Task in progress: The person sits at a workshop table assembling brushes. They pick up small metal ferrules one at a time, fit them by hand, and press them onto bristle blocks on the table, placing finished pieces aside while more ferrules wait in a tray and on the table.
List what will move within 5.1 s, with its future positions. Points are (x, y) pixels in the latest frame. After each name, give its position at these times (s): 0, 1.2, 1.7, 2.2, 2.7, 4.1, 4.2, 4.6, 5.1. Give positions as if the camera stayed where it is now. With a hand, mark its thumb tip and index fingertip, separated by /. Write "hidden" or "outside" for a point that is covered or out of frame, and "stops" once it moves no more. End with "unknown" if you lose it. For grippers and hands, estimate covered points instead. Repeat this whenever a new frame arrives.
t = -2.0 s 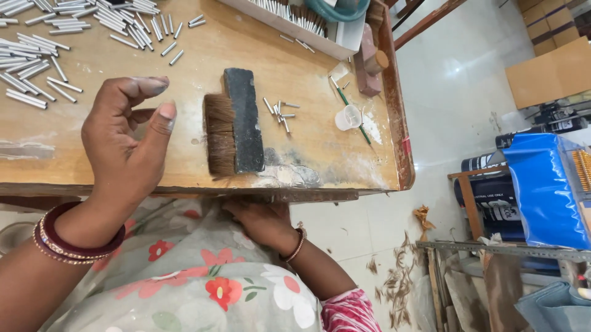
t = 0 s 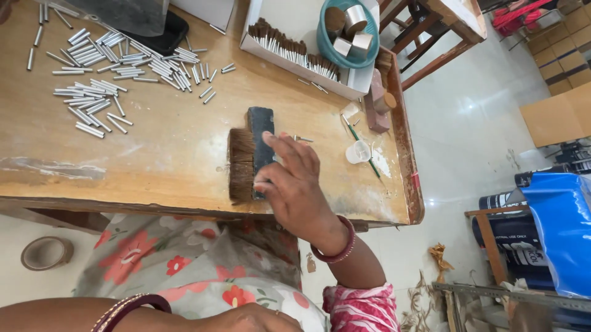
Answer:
small silver metal ferrule: hidden hidden hidden hidden hidden hidden (299, 113) (338, 124) (338, 124)
small tuft of brown bristles: hidden hidden hidden (262, 200) (297, 196) (323, 203) (328, 204) (334, 203) (322, 202)
left hand: (266, 319)/outside (210, 164)/(182, 119) (235, 197)/(233, 182) (255, 201)/(249, 203) (223, 176)/(220, 188) (260, 109)/(260, 98) (291, 104)/(287, 91) (214, 96)/(209, 88) (252, 145)/(254, 137)
right hand: (260, 182)/(263, 180) (245, 195)/(250, 187) (244, 190)/(248, 182) (270, 202)/(275, 197) (298, 200)/(293, 196) (315, 202)/(315, 198) (319, 202)/(319, 197) (327, 200)/(326, 197) (313, 199)/(314, 198)

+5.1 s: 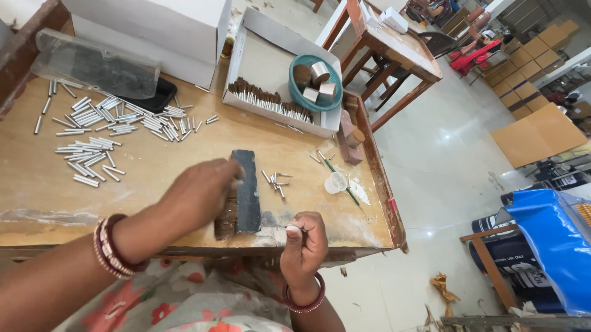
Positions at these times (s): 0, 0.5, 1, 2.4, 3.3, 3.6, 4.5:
small silver metal ferrule: (238, 182) (265, 223) (265, 233) hidden hidden hidden hidden
small tuft of brown bristles: (301, 230) (275, 228) hidden hidden hidden hidden hidden
left hand: (235, 183)/(235, 176) (255, 218)/(259, 219) (256, 230)/(260, 229) (225, 253)/(220, 180) (235, 235)/(223, 183) (187, 212)/(164, 168) (216, 231)/(213, 220)
right hand: (292, 227)/(294, 227) (281, 232)/(278, 229) (265, 235)/(277, 232) (257, 226)/(267, 206) (248, 232)/(255, 222) (234, 230)/(245, 221) (233, 219)/(235, 212)

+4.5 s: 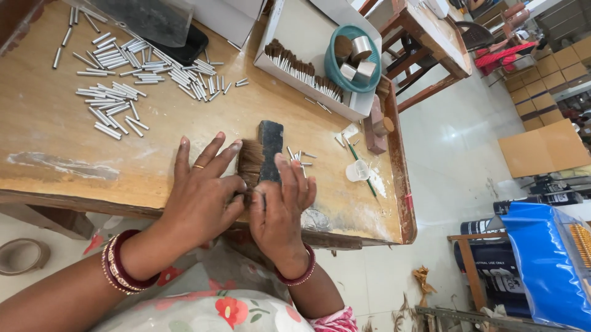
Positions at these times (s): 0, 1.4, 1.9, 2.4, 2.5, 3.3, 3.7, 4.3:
small tuft of brown bristles: hidden (276, 215) (330, 195) (327, 201) (329, 201) (330, 205) (326, 202) (295, 221)
left hand: (239, 203)/(236, 192) (266, 212)/(257, 220) (170, 261)/(182, 219) outside unknown
right hand: (258, 194)/(260, 186) (281, 217)/(283, 215) (324, 191)/(323, 190) (321, 197)/(321, 196) (321, 197)/(322, 195) (322, 203)/(323, 200) (320, 198)/(320, 197) (299, 224)/(296, 219)

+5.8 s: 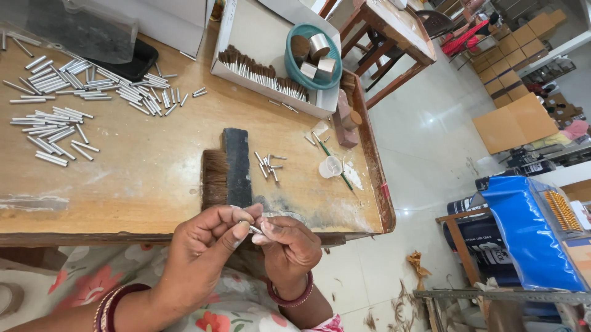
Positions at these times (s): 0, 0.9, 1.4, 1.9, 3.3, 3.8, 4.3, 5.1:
small tuft of brown bristles: hidden hidden hidden hidden (238, 221) (286, 225) (281, 226) (268, 226)
left hand: (243, 228)/(250, 222) (217, 221)/(212, 154) (192, 193)/(158, 145) (212, 221)/(210, 204) (234, 224)/(228, 228) (107, 103)/(109, 103) (185, 154)/(194, 144) (243, 215)/(247, 214)
right hand: (255, 231)/(265, 228) (245, 217)/(255, 194) (225, 216)/(227, 209) (221, 212)/(225, 204) (237, 228)/(244, 220) (277, 223)/(278, 218) (270, 221)/(273, 217) (268, 228)/(273, 223)

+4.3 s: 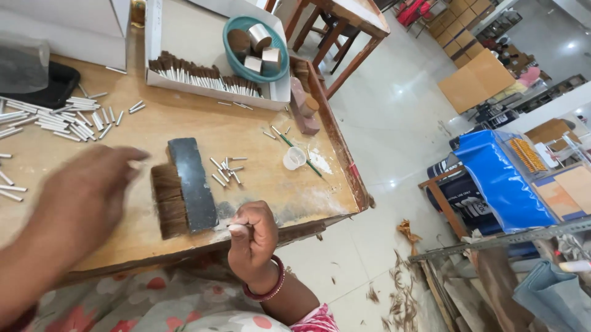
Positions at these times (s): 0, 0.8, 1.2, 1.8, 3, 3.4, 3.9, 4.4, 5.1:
dark rectangular block: (193, 184) (193, 184) (193, 184) (193, 184) (181, 182) (176, 185) stops
small tuft of brown bristles: (247, 227) (233, 229) (229, 234) hidden hidden hidden hidden hidden hidden
left hand: (132, 173)/(141, 160) (205, 223)/(210, 221) (204, 234)/(209, 227) (209, 241)/(216, 234) (199, 228)/(161, 174) (146, 231)/(127, 191) (176, 233)/(171, 224) (198, 234)/(188, 241) (196, 240)/(190, 247)
right hand: (233, 224)/(238, 219) (231, 232)/(238, 225) (218, 250)/(235, 226) (220, 236)/(228, 233) (205, 224)/(213, 211) (180, 231)/(182, 228) (193, 221)/(195, 215) (209, 236)/(212, 229) (201, 252)/(204, 231)

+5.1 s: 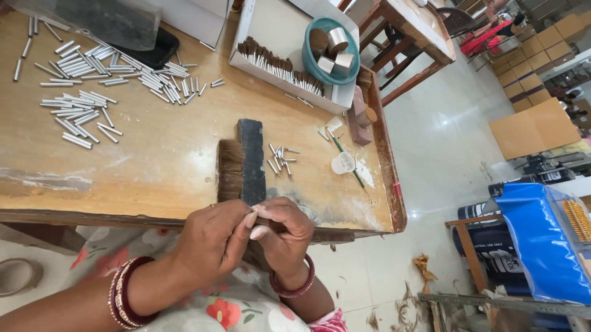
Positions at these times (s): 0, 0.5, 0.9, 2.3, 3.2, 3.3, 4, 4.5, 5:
small tuft of brown bristles: (256, 215) (291, 217) (295, 217) hidden hidden hidden hidden hidden hidden
left hand: (253, 218)/(245, 222) (180, 135)/(182, 130) (129, 86)/(131, 75) (262, 218)/(266, 214) (242, 212)/(229, 147) (229, 213)/(230, 147) (207, 189)/(202, 157) (216, 210)/(219, 183) (226, 206)/(223, 197)
right hand: (254, 230)/(259, 211) (283, 213)/(284, 210) (287, 213)/(288, 209) (279, 222)/(287, 220) (291, 183)/(303, 170) (265, 203)/(276, 184) (232, 206)/(235, 205) (235, 202)/(236, 202) (240, 199)/(242, 195)

